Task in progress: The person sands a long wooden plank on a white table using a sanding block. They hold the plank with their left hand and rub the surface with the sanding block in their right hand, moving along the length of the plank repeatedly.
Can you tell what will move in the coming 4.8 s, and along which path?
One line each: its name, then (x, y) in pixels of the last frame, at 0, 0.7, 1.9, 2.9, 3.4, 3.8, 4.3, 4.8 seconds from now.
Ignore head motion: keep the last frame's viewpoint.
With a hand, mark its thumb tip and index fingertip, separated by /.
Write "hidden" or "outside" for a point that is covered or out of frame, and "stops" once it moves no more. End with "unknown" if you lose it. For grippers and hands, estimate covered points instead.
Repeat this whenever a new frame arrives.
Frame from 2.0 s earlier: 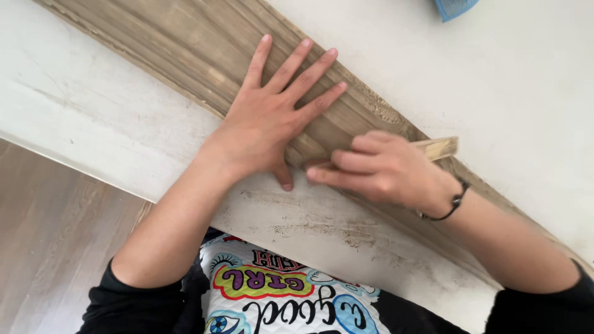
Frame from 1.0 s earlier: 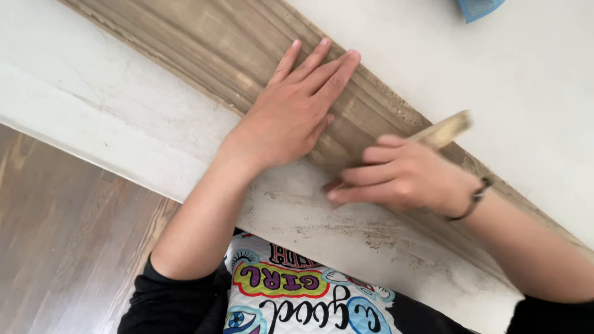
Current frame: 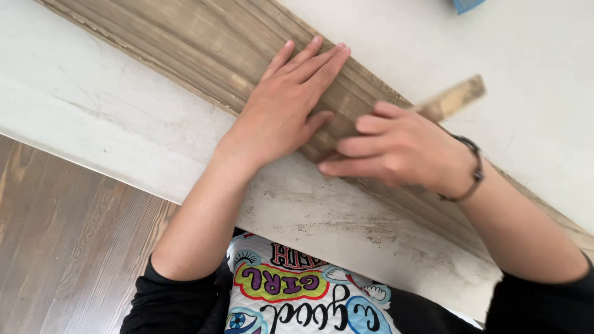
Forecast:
wooden sanding block with red sandpaper: (405, 125) (403, 193) (447, 218) (432, 155) (486, 140) (528, 153) (476, 164) (509, 131)
left hand: (326, 117)/(347, 51) (343, 132)/(356, 73) (356, 134)/(360, 78) (353, 193)/(395, 96) (347, 189)/(402, 95) (367, 187)/(423, 95) (364, 190)/(422, 97) (363, 189)/(412, 83)
right hand: (348, 165)/(323, 165) (348, 199)/(323, 189) (395, 222)/(374, 210) (409, 171)/(383, 169) (468, 147)/(439, 136) (496, 159)/(484, 145) (445, 175)/(430, 160) (472, 137)/(467, 109)

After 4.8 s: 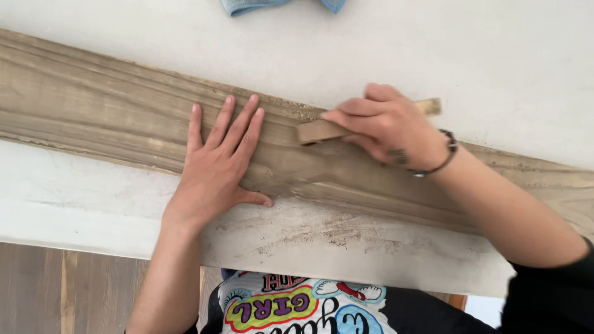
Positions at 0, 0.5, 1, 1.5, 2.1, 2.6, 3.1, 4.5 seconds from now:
wooden sanding block with red sandpaper: (368, 120) (396, 110) (390, 138) (385, 142) (385, 142) (390, 150) (395, 222) (371, 233)
left hand: (272, 210)/(260, 110) (286, 227)/(271, 138) (306, 208)/(268, 146) (304, 209)/(265, 148) (305, 210)/(266, 148) (308, 211)/(270, 148) (315, 207)/(278, 146) (373, 262)/(363, 205)
right hand: (340, 135)/(324, 113) (373, 122)/(362, 91) (365, 153)/(346, 133) (360, 156)/(346, 134) (360, 154)/(348, 132) (363, 160)/(349, 134) (375, 211)/(385, 182) (375, 226)/(410, 184)

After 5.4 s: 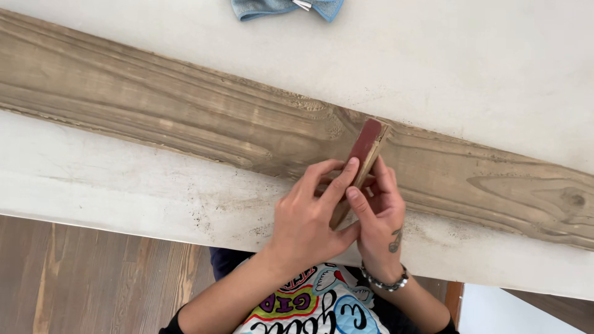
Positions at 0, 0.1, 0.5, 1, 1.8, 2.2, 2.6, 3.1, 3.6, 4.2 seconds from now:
wooden sanding block with red sandpaper: (355, 176) (354, 175) (368, 184) (344, 195) (348, 183) (350, 182) (347, 190) (343, 191) (346, 198) (331, 203)
left hand: (355, 211)/(356, 161) (359, 217)/(352, 161) (303, 193)/(299, 145) (300, 181)/(324, 171) (312, 188)/(316, 179) (311, 193)/(318, 176) (307, 187)/(314, 181) (307, 185)/(314, 177) (286, 199)/(295, 114) (269, 191)/(292, 96)
right hand: (352, 188)/(373, 150) (348, 186)/(370, 148) (352, 187)/(375, 144) (331, 199)/(330, 172) (337, 188)/(337, 174) (336, 186)/(336, 173) (336, 193)/(332, 178) (339, 190)/(332, 174) (329, 188)/(325, 148) (318, 186)/(324, 142)

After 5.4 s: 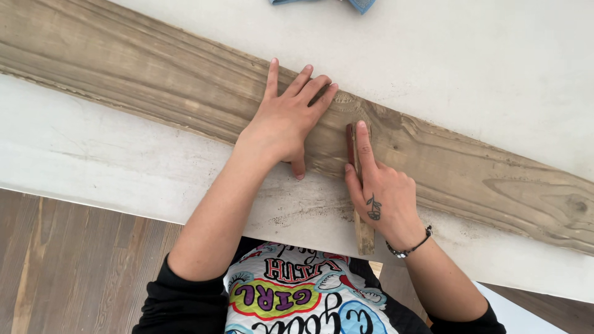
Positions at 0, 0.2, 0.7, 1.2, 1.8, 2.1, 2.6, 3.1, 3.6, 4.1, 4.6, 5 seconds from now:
wooden sanding block with red sandpaper: (362, 186) (361, 187) (384, 189) (363, 182) (362, 207) (355, 203) (402, 190) (374, 133) (355, 140) (355, 137) (332, 141) (341, 126)
left hand: (298, 178)/(335, 85) (298, 179)/(335, 85) (301, 178)/(347, 78) (291, 173)/(336, 76) (291, 176)/(334, 75) (291, 177)/(336, 79) (310, 199)/(301, 129) (294, 196)/(285, 172) (274, 176)/(263, 166) (280, 171)/(262, 163) (275, 163)/(265, 159) (278, 162)/(270, 158)
right hand: (350, 169)/(361, 124) (351, 170)/(361, 124) (372, 171)/(390, 122) (348, 162)/(368, 119) (340, 199)/(333, 159) (334, 186)/(337, 143) (378, 194)/(369, 157) (370, 151)/(344, 152) (352, 164)/(333, 166) (345, 161)/(325, 163) (321, 163)/(303, 171) (325, 148)/(307, 148)

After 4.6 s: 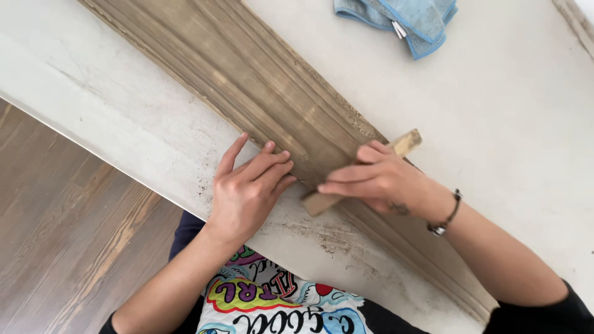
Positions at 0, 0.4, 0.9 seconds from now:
wooden sanding block with red sandpaper: (363, 173) (376, 160) (423, 134)
left hand: (297, 171)/(290, 164) (300, 172)/(295, 165) (309, 172)/(303, 163)
right hand: (343, 189)/(322, 190) (351, 175)/(333, 169) (394, 141)/(385, 126)

